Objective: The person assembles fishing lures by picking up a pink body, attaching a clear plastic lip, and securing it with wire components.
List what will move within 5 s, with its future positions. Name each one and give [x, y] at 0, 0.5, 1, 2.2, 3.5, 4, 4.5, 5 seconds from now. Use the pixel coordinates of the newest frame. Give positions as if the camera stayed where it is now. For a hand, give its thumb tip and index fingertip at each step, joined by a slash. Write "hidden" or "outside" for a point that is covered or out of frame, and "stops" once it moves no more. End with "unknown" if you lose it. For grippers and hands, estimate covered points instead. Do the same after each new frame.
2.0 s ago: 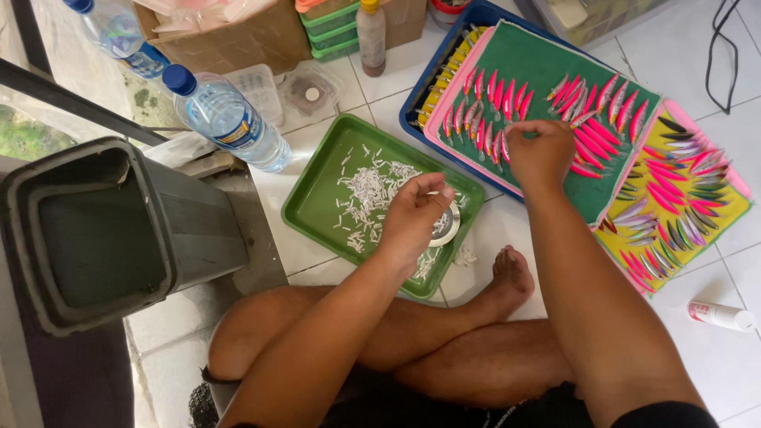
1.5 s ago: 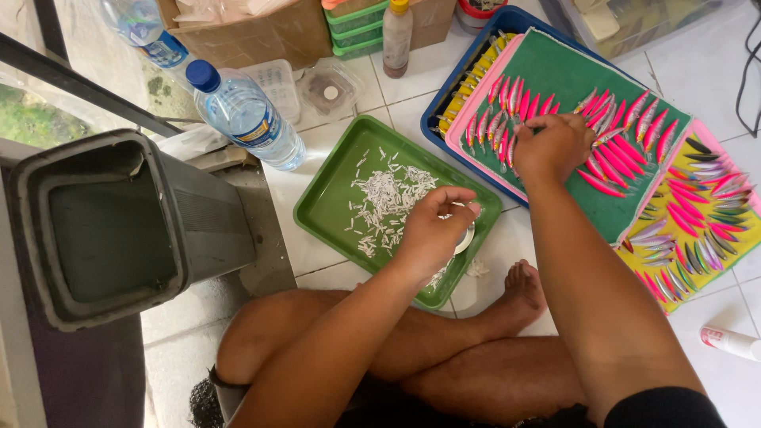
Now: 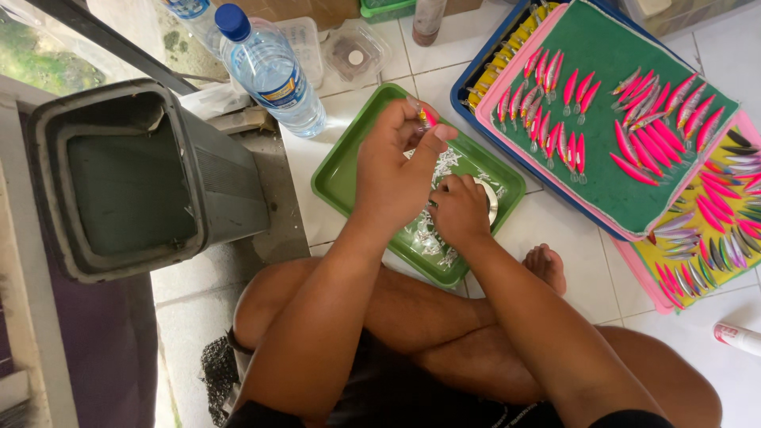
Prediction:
pink fishing lure: [428, 118] [434, 121] [451, 151] [452, 197] [414, 162] [419, 163] stops
left hand: [441, 126]/[433, 122] [448, 133]/[443, 128] [471, 167]/[478, 157] [524, 209]/[520, 202] [481, 159]/[479, 151] [487, 162]/[484, 155] [486, 165]/[482, 156] [487, 170]/[486, 164]
right hand: [431, 208]/[435, 203] [432, 203]/[438, 205] [501, 190]/[493, 186] [542, 206]/[535, 208] [479, 213]/[478, 212] [481, 217]/[473, 214] [483, 211]/[505, 207] [482, 217]/[482, 201]

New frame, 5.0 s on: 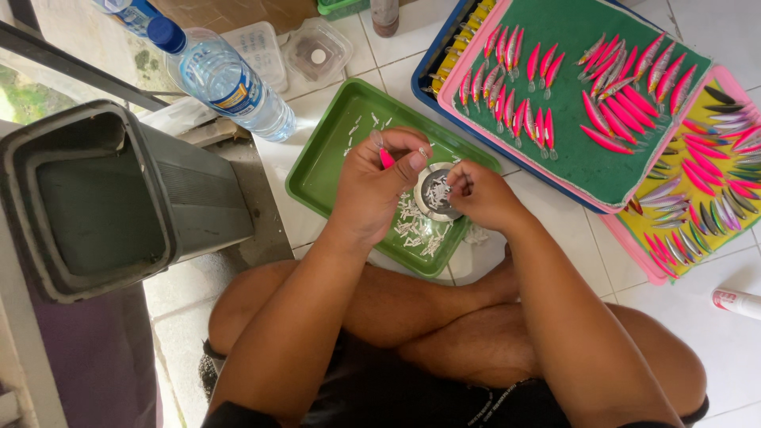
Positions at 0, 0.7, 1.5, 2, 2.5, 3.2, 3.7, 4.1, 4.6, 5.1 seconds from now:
pink fishing lure: [386, 157] [388, 159] [397, 164] [414, 176] [418, 179] [443, 166] [454, 170] [454, 170] [459, 166] [459, 160]
small white strip: hidden hidden [434, 169] [452, 188] [453, 196] [472, 180] [462, 177] [462, 175] [465, 170] [467, 167]
left hand: [425, 153]/[424, 147] [425, 158]/[423, 153] [436, 167]/[433, 159] [457, 193]/[454, 180] [460, 199]/[459, 186] [440, 175]/[439, 149] [462, 179]/[460, 153] [465, 176]/[462, 149] [461, 174]/[464, 143] [464, 167]/[462, 136]
right hand: [452, 202]/[451, 187] [450, 178]/[433, 176] [461, 178]/[448, 179] [460, 189]/[451, 191] [457, 197]/[453, 197] [469, 188]/[484, 182] [466, 177]/[472, 179] [467, 174]/[471, 178] [474, 168]/[475, 174] [473, 165]/[473, 170]

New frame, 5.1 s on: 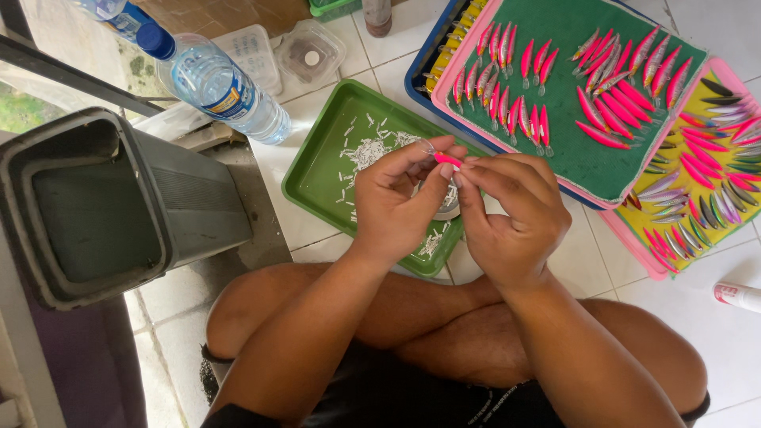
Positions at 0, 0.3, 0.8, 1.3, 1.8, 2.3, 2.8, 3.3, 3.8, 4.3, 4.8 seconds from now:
pink fishing lure: [447, 160] [446, 160] [445, 161] [438, 167] [442, 172] [443, 174] [444, 174] [444, 178] [442, 179] [481, 116] [517, 57]
small white strip: [455, 168] [453, 167] [451, 167] [439, 168] [443, 175] [445, 177] [445, 176] [448, 178] hidden hidden hidden
left hand: [453, 168]/[450, 137] [450, 166]/[447, 136] [448, 165]/[448, 135] [430, 159]/[446, 136] [435, 159]/[455, 141] [437, 166]/[457, 145] [436, 164]/[455, 146] [443, 166]/[460, 152] [456, 191]/[463, 158] [451, 172]/[451, 139] [449, 177]/[454, 150]
right hand: [460, 165]/[461, 171] [459, 166]/[460, 170] [456, 169]/[459, 171] [451, 175]/[451, 173] [446, 175]/[453, 169] [450, 177]/[455, 174] [457, 173]/[461, 185] [523, 142]/[498, 168] [472, 187]/[470, 179] [542, 93]/[541, 82] [517, 92]/[531, 80]

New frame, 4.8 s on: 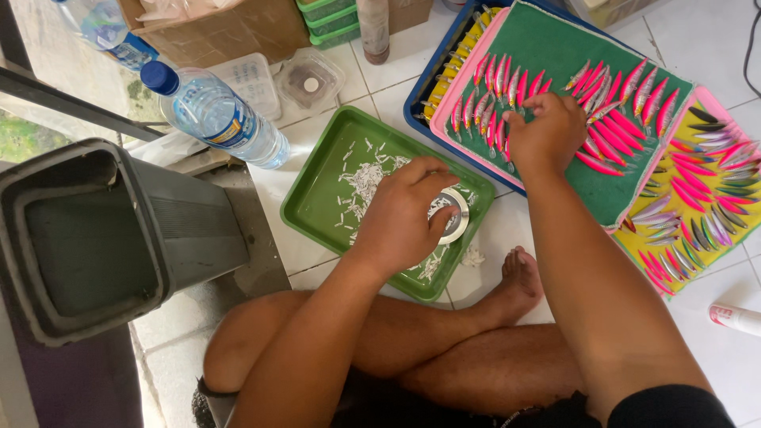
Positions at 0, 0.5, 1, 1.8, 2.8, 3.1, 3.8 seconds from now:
pink fishing lure: [522, 88] [522, 88] [534, 87] [344, 160] [364, 191] [402, 224] [434, 230]
left hand: [453, 210]/[457, 183] [453, 213]/[459, 187] [448, 210]/[455, 184] [349, 157]/[362, 155] [397, 186]/[396, 179] [440, 225]/[441, 216] [476, 237]/[471, 229]
right hand: [514, 120]/[528, 109] [524, 120]/[528, 119] [560, 103]/[564, 109] [401, 224]/[402, 220] [428, 220]/[417, 199] [475, 224]/[475, 217] [473, 235]/[484, 216]

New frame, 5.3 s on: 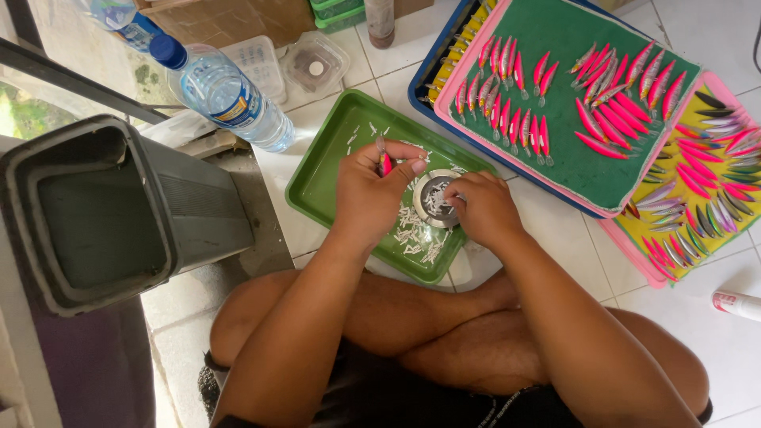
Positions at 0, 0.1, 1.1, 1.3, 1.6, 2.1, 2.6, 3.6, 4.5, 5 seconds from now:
pink fishing lure: [385, 163] [388, 166] [390, 166] [391, 166] [390, 166] [391, 166] [391, 165] [418, 186] [439, 167] [457, 180]
small white strip: hidden hidden hidden hidden hidden hidden hidden [458, 195] [474, 194] [465, 187]
left hand: [427, 156]/[425, 146] [430, 162]/[426, 151] [434, 168]/[429, 158] [435, 167]/[428, 157] [434, 161]/[430, 151] [432, 166]/[428, 156] [436, 163]/[431, 153] [462, 197]/[458, 188] [437, 169]/[441, 148] [460, 185]/[462, 168]
right hand: [452, 202]/[450, 200] [450, 206]/[447, 205] [455, 208]/[438, 204] [449, 213]/[440, 207] [455, 208]/[434, 200] [455, 204]/[431, 196] [445, 207]/[437, 192] [468, 197]/[458, 198] [473, 204]/[487, 190] [468, 187]/[475, 187]

